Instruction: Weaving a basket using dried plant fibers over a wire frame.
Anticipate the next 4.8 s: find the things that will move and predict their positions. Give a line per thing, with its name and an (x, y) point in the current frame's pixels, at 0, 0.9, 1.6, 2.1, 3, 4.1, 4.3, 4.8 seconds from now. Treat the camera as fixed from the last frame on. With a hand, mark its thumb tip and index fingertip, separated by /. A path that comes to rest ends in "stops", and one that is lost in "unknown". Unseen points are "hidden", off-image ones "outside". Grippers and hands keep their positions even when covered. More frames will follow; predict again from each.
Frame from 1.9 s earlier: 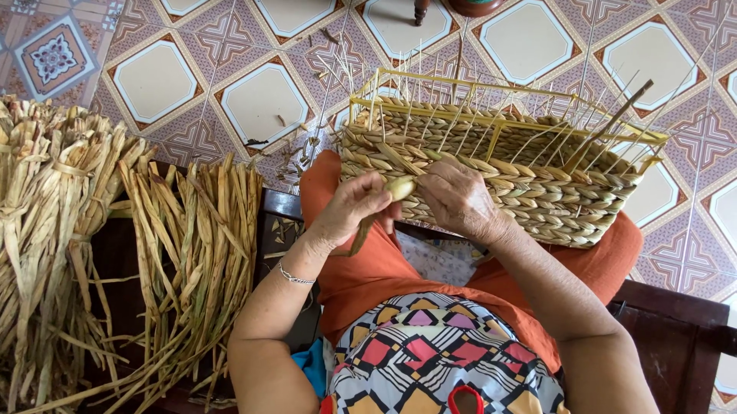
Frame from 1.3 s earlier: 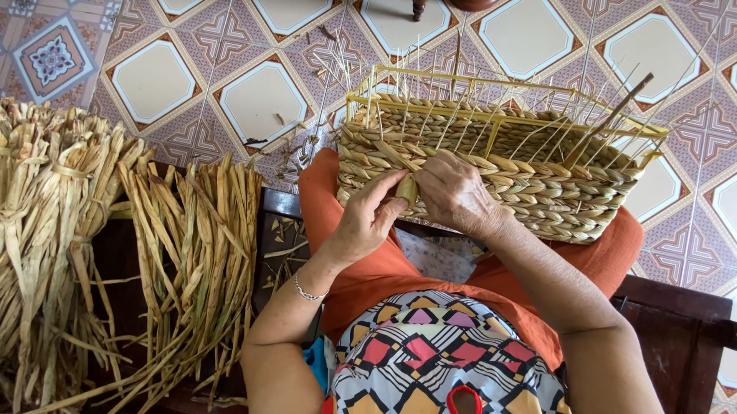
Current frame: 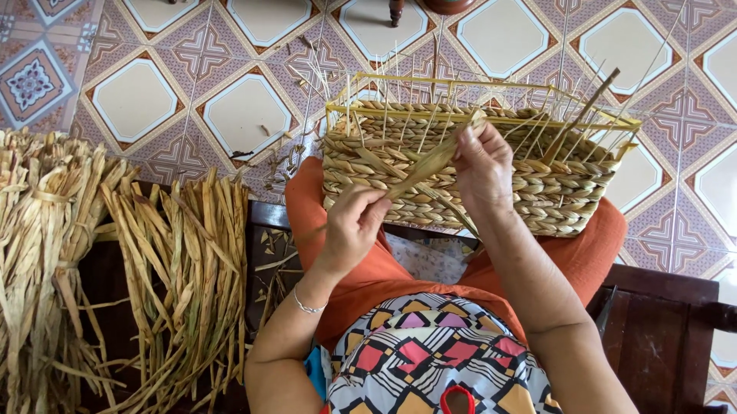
woven basket on yellow wire frame: (472, 161) (481, 152) (485, 154) (487, 156) (487, 149) (492, 153) (490, 153) (485, 152)
long dried fiber strand: (415, 176) hidden (519, 182) (517, 185) (500, 195) (508, 206) (508, 209) (557, 170)
left hand: (388, 202)/(385, 199) (373, 134)/(370, 124) (371, 150)/(365, 150) (378, 131)/(373, 126) (402, 165)/(394, 154) (386, 145)/(387, 143) (397, 131)/(394, 117) (401, 145)/(416, 132)
right hand: (465, 132)/(466, 138) (559, 99)/(559, 83) (392, 145)/(399, 143) (390, 147)/(402, 144) (423, 121)/(426, 126) (424, 137)/(449, 139) (434, 156)/(444, 154) (460, 161)/(463, 155)

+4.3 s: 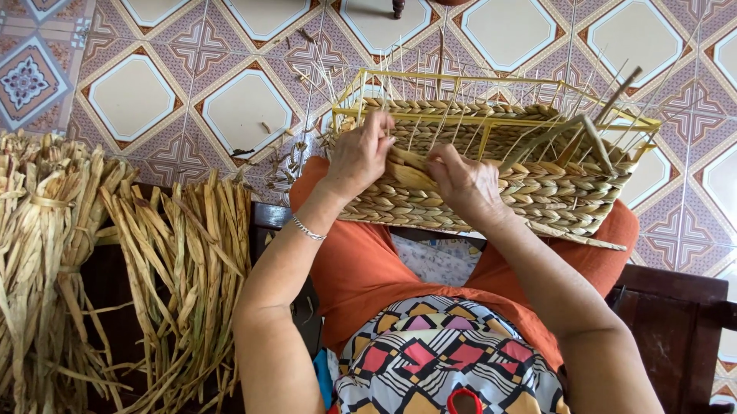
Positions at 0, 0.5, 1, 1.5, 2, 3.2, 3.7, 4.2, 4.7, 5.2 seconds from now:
long dried fiber strand: (507, 214) (556, 175) (482, 231) (479, 225) (517, 194) (490, 253) (490, 240) (581, 181) (502, 235) (487, 218)
left hand: (393, 135)/(389, 122) (397, 150)/(411, 137) (408, 165)/(401, 158) (392, 154)/(390, 163) (410, 130)/(414, 117) (412, 157)/(414, 164) (429, 137)/(439, 122) (438, 187)/(449, 168) (441, 165)/(453, 145) (428, 162)/(428, 165)
right hand: (430, 160)/(440, 159) (456, 166)/(459, 160) (460, 141)/(462, 139) (431, 150)/(453, 141) (434, 194)/(453, 166) (447, 153)/(469, 149) (451, 197)/(475, 183) (479, 163)/(487, 159) (496, 155)/(496, 169) (458, 161)/(481, 160)

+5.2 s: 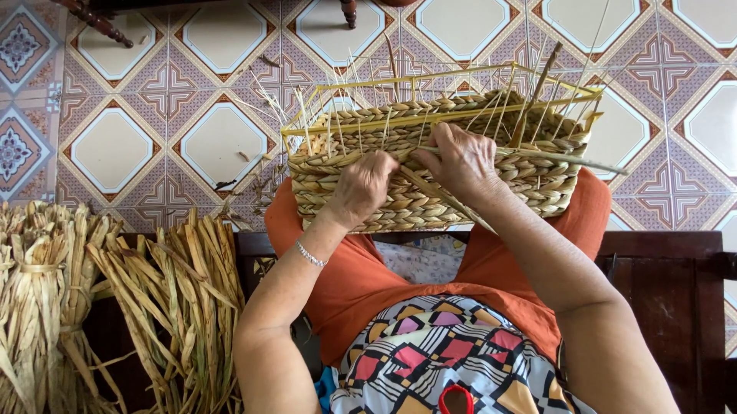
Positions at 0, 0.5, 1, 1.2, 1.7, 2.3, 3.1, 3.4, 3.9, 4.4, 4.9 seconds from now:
long dried fiber strand: (455, 204) (506, 189) (481, 208) (471, 196) (453, 195) (483, 184) (525, 170) (520, 172) (525, 181) (529, 188) (472, 190)
left hand: (388, 160)/(389, 163) (400, 136)/(408, 123) (425, 178)/(416, 172) (424, 165)/(421, 154) (400, 154)/(401, 157) (420, 162)/(433, 143) (416, 167)/(419, 160) (418, 173)/(420, 159) (405, 159)/(422, 144) (413, 156)/(416, 135) (417, 153)/(418, 154)
right hand: (416, 153)/(438, 148) (440, 181)/(447, 164) (457, 134)/(461, 143) (461, 136)/(470, 143) (430, 160)/(451, 157) (471, 151)/(484, 143) (436, 136)/(441, 146) (450, 136)/(445, 139) (451, 129)/(455, 139) (476, 136)/(467, 136) (504, 180)/(497, 168)

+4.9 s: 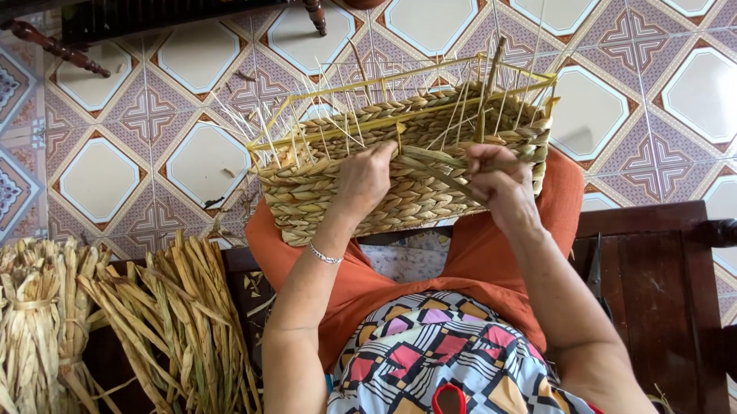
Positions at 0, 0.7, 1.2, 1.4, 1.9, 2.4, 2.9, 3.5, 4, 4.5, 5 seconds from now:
long dried fiber strand: (449, 182) (461, 202) (467, 154) (454, 144) (467, 143) (476, 164) hidden hidden hidden hidden hidden
left hand: (392, 151)/(394, 152) (417, 143)/(411, 141) (411, 160)/(427, 154) (425, 179)/(425, 168) (409, 159)/(409, 163) (419, 136)/(419, 107) (429, 173)/(439, 160) (439, 155)/(446, 136) (432, 141)/(429, 139) (431, 149)/(444, 138) (455, 156)/(454, 144)
right hand: (479, 168)/(470, 157) (510, 169)/(496, 167) (470, 159)/(480, 155) (461, 140)/(479, 134) (442, 145)/(464, 141) (457, 176)/(464, 161) (463, 147)/(480, 141) (485, 123)/(501, 140) (465, 154)/(480, 151) (497, 151)/(502, 149) (501, 126)/(506, 139)

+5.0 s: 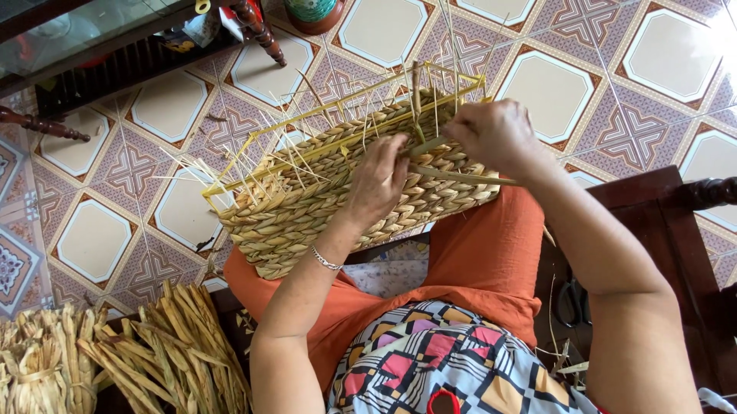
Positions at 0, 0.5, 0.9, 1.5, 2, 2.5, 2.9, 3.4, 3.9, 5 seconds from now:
left hand: (411, 161)/(407, 150) (396, 143)/(388, 131) (403, 147)/(406, 139) (419, 169)/(414, 166) (426, 161)/(417, 158) (414, 157)/(411, 159) (408, 137)/(408, 138) (415, 145)/(422, 134) (437, 156)/(433, 150) (420, 137)/(416, 141)
right hand: (447, 125)/(456, 135) (430, 160)/(444, 151) (461, 161)/(460, 152) (458, 125)/(465, 128) (461, 126)/(461, 131) (435, 140)/(455, 133) (452, 149)/(464, 156) (457, 164)/(461, 144) (464, 116)/(467, 120) (462, 151)/(475, 156)

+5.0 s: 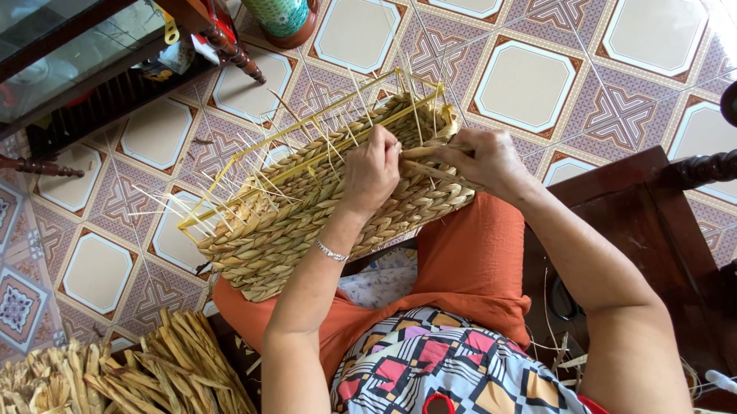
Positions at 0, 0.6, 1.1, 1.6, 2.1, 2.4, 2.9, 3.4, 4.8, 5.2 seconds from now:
woven basket on yellow wire frame: (329, 186) (328, 187) (323, 192) (322, 190) (318, 196) (323, 194) (329, 189) (327, 189) (321, 203) (324, 204)
broad dried fiber strand: hidden hidden hidden hidden hidden hidden (184, 346) (198, 341) (362, 222) (553, 140)
narrow dried fiber strand: hidden hidden hidden hidden hidden hidden hidden (176, 358) (339, 234) (344, 241)
left hand: (398, 140)/(393, 145) (407, 167)/(412, 143) (405, 144)/(401, 139) (411, 148)/(408, 148) (402, 130)/(397, 132) (333, 171)/(331, 161) (214, 346)/(193, 350) (216, 353)/(215, 358) (349, 262)/(345, 251) (336, 267)/(324, 246)
right hand: (439, 151)/(453, 155) (423, 143)/(422, 132) (421, 154)/(419, 150) (429, 132)/(453, 119) (435, 129)/(449, 132) (438, 124)/(450, 129) (437, 116)/(454, 123) (437, 117)/(451, 122) (378, 220)/(375, 209) (631, 87)/(597, 106)

